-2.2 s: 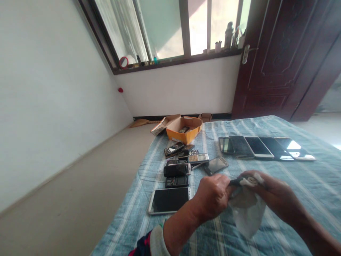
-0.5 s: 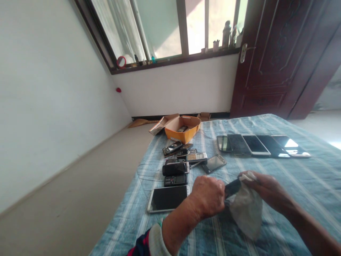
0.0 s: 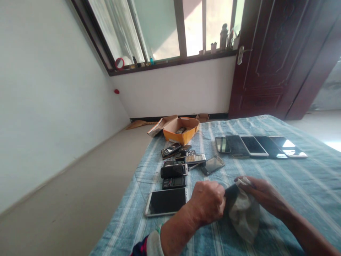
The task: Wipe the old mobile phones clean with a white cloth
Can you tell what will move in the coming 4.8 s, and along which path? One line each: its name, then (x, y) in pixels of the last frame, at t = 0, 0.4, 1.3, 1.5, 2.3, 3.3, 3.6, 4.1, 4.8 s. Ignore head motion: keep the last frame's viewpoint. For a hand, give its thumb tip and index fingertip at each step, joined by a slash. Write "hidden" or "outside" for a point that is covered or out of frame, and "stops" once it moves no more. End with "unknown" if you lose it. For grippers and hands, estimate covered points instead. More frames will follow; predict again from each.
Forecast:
dark blue phone case: (232, 192) (232, 196) hidden hidden hidden (218, 209) (213, 205) (224, 202) (227, 200)
white cloth: (245, 212) (245, 214) (241, 213) (237, 216) (233, 214) (236, 218) (227, 223) (245, 216) (250, 214)
left hand: (223, 199)/(219, 200) (225, 205)/(223, 205) (224, 204)/(222, 204) (224, 205)/(222, 204) (225, 206)/(224, 203) (215, 213)/(211, 211) (213, 208)/(209, 210) (215, 206)/(210, 207) (216, 205)/(210, 209)
right hand: (239, 184)/(241, 192) (237, 186)/(241, 195) (239, 186)/(239, 193) (237, 189)/(233, 193) (231, 191)/(225, 190) (229, 192)/(229, 193) (220, 205)/(224, 212) (233, 199)/(240, 208) (242, 195)/(249, 206)

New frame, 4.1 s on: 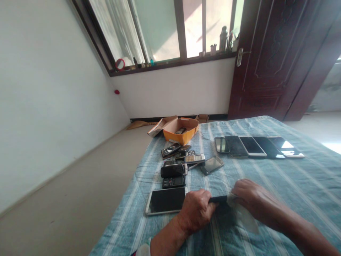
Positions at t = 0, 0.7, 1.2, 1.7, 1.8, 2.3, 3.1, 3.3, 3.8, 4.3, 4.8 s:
dark blue phone case: (223, 201) (225, 199) (224, 200) (220, 200) (216, 202) (225, 200) (222, 202) (221, 202) (217, 202) (213, 202) (218, 202)
white cloth: (244, 214) (248, 212) (246, 213) (240, 218) (236, 219) (251, 214) (244, 219) (243, 220) (237, 219) (227, 222) (242, 224)
right hand: (232, 198)/(239, 207) (240, 194)/(247, 204) (238, 196)/(244, 205) (233, 197)/(238, 208) (228, 199)/(233, 209) (240, 197)/(246, 205) (235, 199)/(240, 209) (233, 199)/(237, 209) (227, 200)/(233, 209) (217, 204)/(222, 213) (231, 200)/(236, 210)

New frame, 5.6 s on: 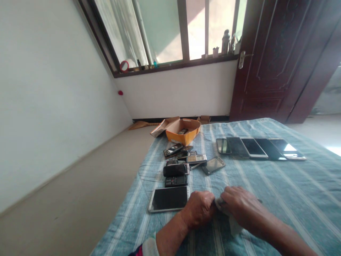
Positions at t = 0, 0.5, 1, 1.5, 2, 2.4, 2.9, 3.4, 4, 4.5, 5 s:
dark blue phone case: (216, 203) (218, 203) (226, 202) (221, 202) (227, 204) (222, 205) (225, 204) (222, 210) (225, 211) (222, 210) (227, 210)
white cloth: (233, 223) (238, 224) (253, 226) (240, 225) (255, 228) (246, 232) (252, 233) (243, 236) (237, 219) (242, 234) (240, 217)
left hand: (216, 206)/(211, 209) (216, 207)/(211, 209) (217, 207)/(212, 209) (216, 207)/(211, 208) (216, 209)/(212, 209) (216, 210)/(211, 210) (216, 209)/(211, 209) (218, 212)/(213, 212) stops
right hand: (227, 202)/(229, 210) (232, 203)/(232, 210) (243, 203)/(243, 210) (235, 204)/(233, 211) (247, 207)/(245, 214) (237, 207)/(235, 215) (242, 207)/(239, 214) (235, 210)/(233, 218) (239, 212)/(237, 220) (236, 210)/(231, 217) (243, 212)/(242, 220)

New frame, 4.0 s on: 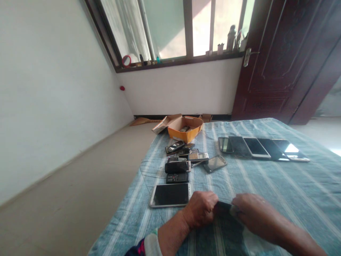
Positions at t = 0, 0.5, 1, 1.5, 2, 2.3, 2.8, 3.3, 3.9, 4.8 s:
dark blue phone case: (225, 208) (223, 208) (227, 208) (227, 207) (224, 204) (224, 206) (231, 213) (222, 211) (225, 210) (231, 207)
white cloth: (238, 217) (242, 231) (241, 215) (243, 220) (233, 208) (236, 205) (241, 201) (225, 206) hidden hidden
right hand: (240, 210)/(238, 217) (236, 208)/(231, 214) (243, 209)/(242, 218) (230, 195)/(228, 202) (235, 189)/(229, 188) unknown

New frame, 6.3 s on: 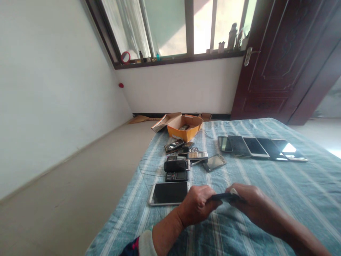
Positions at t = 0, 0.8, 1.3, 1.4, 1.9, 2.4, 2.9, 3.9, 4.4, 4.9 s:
dark blue phone case: (224, 197) (225, 200) (231, 199) (232, 199) (228, 196) (228, 195) (230, 196) (235, 201) (246, 209) (251, 216)
white cloth: (233, 192) (237, 205) hidden hidden hidden (251, 210) (232, 190) (250, 203) (271, 205) (257, 189)
left hand: (221, 204)/(216, 205) (220, 204)/(215, 209) (225, 203)/(221, 206) (228, 205)/(223, 207) (225, 198)/(216, 199) (227, 199)/(219, 198) (230, 204)/(225, 201) (227, 204)/(223, 204) (234, 213)/(227, 212) (238, 220)/(231, 217)
right hand: (230, 198)/(232, 206) (232, 203)/(227, 208) (241, 203)/(238, 211) (244, 206)/(239, 214) (233, 199)/(232, 202) (237, 193)/(232, 200) (242, 195)/(230, 191) (237, 207)/(242, 213) (255, 195)/(254, 201) (254, 169)/(248, 172)

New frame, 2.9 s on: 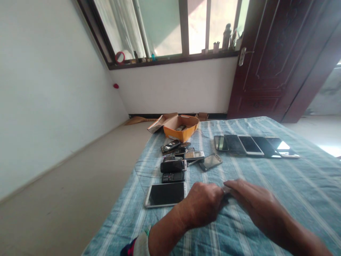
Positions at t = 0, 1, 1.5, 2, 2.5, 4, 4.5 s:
dark blue phone case: (225, 196) (230, 200) (241, 207) (246, 215) (231, 204) (222, 198) (221, 194)
white cloth: (226, 190) (244, 202) (264, 203) (251, 188) (242, 201) hidden hidden
left hand: (225, 204)/(221, 201) (223, 204)/(218, 204) (230, 212)/(222, 211) (233, 219)/(226, 216) (228, 209)/(222, 208) (223, 196)/(216, 199) (218, 193)/(214, 196)
right hand: (236, 194)/(225, 191) (232, 206)/(237, 212) (249, 194)/(248, 200) (247, 168)/(242, 171) (232, 197)/(239, 212) (226, 188)/(222, 190) (234, 186)/(227, 185)

